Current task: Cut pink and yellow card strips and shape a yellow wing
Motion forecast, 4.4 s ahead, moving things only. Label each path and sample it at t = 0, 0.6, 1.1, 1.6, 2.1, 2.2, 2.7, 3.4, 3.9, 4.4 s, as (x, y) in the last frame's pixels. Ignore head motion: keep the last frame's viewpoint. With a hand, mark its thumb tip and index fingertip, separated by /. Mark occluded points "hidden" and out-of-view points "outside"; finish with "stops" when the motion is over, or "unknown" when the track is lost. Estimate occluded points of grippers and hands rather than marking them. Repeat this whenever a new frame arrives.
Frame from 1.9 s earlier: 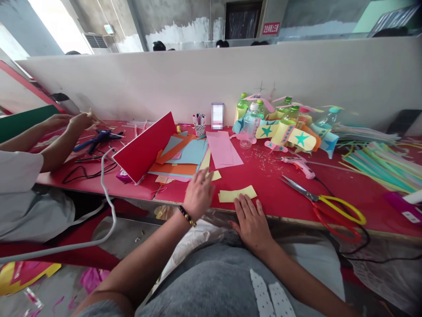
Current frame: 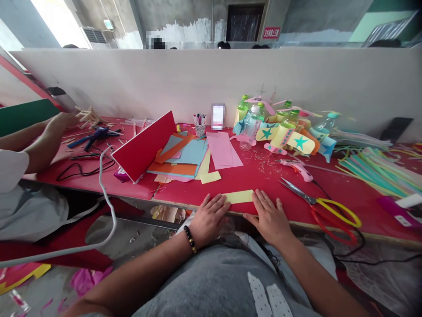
long yellow card strip: (237, 197) (242, 197) (249, 176) (253, 171) (253, 171) (254, 171) (254, 169) (252, 172) (258, 173) (254, 174)
left hand: (227, 217)/(231, 205) (232, 202)/(232, 195) (246, 184)/(244, 175) (248, 175)/(240, 177) (247, 174)/(239, 176) (247, 174)/(239, 176) (248, 172)/(241, 174) (250, 177)/(246, 173) (262, 180)/(255, 181) (259, 181)/(251, 182)
right hand: (244, 212)/(251, 193) (253, 205)/(258, 187) (256, 175)/(256, 175) (262, 168)/(265, 176) (263, 169)/(265, 176) (263, 169)/(266, 176) (264, 168)/(267, 176) (262, 171)/(266, 178) (260, 173)/(261, 178) (277, 163)/(271, 168)

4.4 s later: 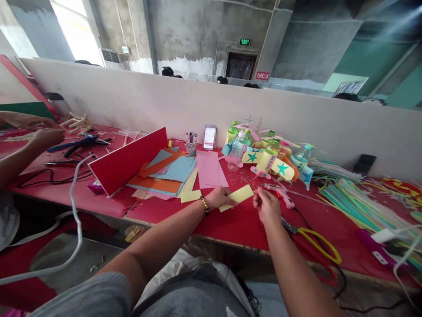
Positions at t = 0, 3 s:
long yellow card strip: (237, 197) (223, 178)
scissors with red and yellow handles: (293, 231) (241, 238)
left hand: (240, 205)/(234, 206) (229, 191)/(232, 192)
right hand: (258, 188)/(253, 193) (233, 272)/(228, 256)

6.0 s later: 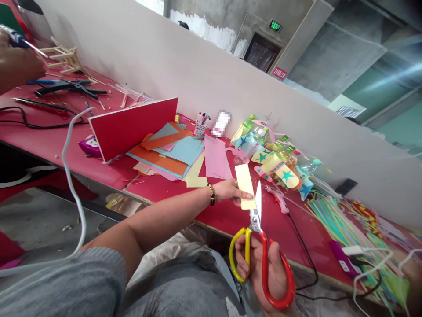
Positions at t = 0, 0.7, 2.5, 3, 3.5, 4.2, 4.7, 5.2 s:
long yellow card strip: (245, 187) (246, 187) (250, 197) (250, 197) (250, 204) (251, 207) (247, 197) (248, 198)
narrow yellow card strip: hidden hidden hidden hidden hidden hidden (237, 207) (254, 204)
scissors with red and yellow handles: hidden (255, 226) hidden hidden (260, 231) (260, 228) (269, 222) (261, 212)
left hand: (253, 199)/(250, 198) (253, 199)/(251, 198) (252, 189)/(249, 193) (253, 189)/(249, 194) (254, 196)/(251, 200) (254, 199)/(251, 202) (253, 191)/(245, 193) (253, 193)/(243, 195)

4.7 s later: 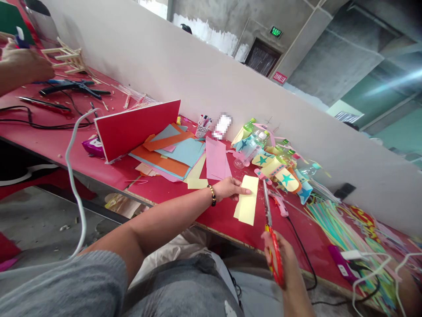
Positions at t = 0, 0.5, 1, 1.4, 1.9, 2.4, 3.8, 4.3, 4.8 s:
long yellow card strip: (248, 200) (254, 201) (252, 191) (252, 192) (252, 204) (255, 207) (248, 211) (281, 218) (281, 218)
narrow yellow card strip: (237, 210) (254, 207) (260, 185) (249, 181) stops
short yellow card rectangle: (197, 183) (197, 183) (197, 183) (197, 183) (197, 183) (200, 185) (204, 199) (246, 212) (265, 246)
scissors with red and yellow handles: (269, 225) (261, 215) stops
left hand: (254, 194)/(245, 196) (254, 196)/(244, 198) (247, 187)/(240, 191) (247, 187)/(242, 191) (222, 168)/(219, 166) (199, 189)/(201, 180) (203, 195)/(205, 191) (248, 213)/(240, 202) (269, 257)/(271, 226)
right hand: (265, 232)/(263, 241) (263, 217)/(255, 214) (264, 189)/(264, 196) (256, 189)/(253, 194) (242, 213)/(241, 211) (241, 214)/(240, 209) (239, 214)/(238, 206) (270, 230)/(262, 225) (275, 236)/(273, 247)

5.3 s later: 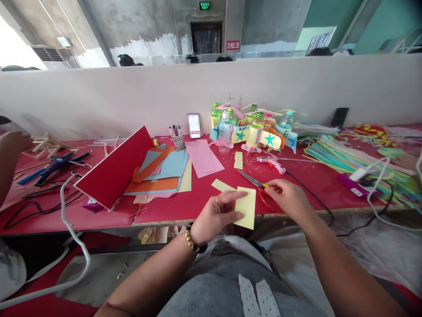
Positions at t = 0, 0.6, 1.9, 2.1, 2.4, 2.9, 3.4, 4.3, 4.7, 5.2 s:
long yellow card strip: (226, 188) (226, 188) (226, 188) (226, 188) (226, 188) (226, 188) (226, 188) (212, 196) (210, 191) (213, 184)
short yellow card rectangle: (245, 208) (237, 203) (243, 201) (243, 201) (243, 201) (242, 201) (216, 190) (214, 191) (208, 186) (218, 183)
scissors with red and yellow handles: (260, 185) (270, 190) (263, 223) (263, 223) (263, 223) (262, 224) (277, 201) (269, 188) stops
left hand: (245, 217)/(247, 195) (238, 214)/(236, 191) (246, 211)/(241, 187) (247, 211)/(241, 187) (247, 211)/(241, 187) (246, 211)/(241, 187) (219, 197)/(213, 179) (212, 195)/(212, 182) (207, 188)/(209, 185) (218, 180)/(220, 181)
right hand: (266, 189)/(267, 188) (284, 208)/(283, 201) (273, 253)/(258, 247) unknown

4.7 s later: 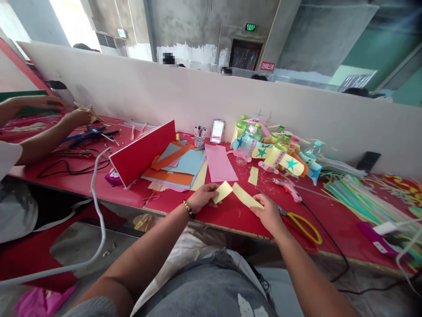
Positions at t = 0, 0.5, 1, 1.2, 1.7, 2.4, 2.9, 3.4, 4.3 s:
long yellow card strip: (247, 198) (248, 196) (239, 193) stops
short yellow card rectangle: (222, 192) (232, 191) (233, 192) (232, 193) (236, 183) (237, 184) hidden hidden hidden
left hand: (222, 194)/(223, 191) (232, 188)/(234, 190) (231, 199)/(233, 195) (230, 199)/(234, 193) (235, 187)/(231, 188) (236, 188)/(233, 187) (236, 186)/(231, 188) (236, 186)/(230, 188) (233, 185)/(228, 185)
right hand: (252, 205)/(253, 202) (253, 200)/(251, 197) (248, 200)/(246, 195) (244, 196)/(244, 190) (244, 190)/(246, 192) stops

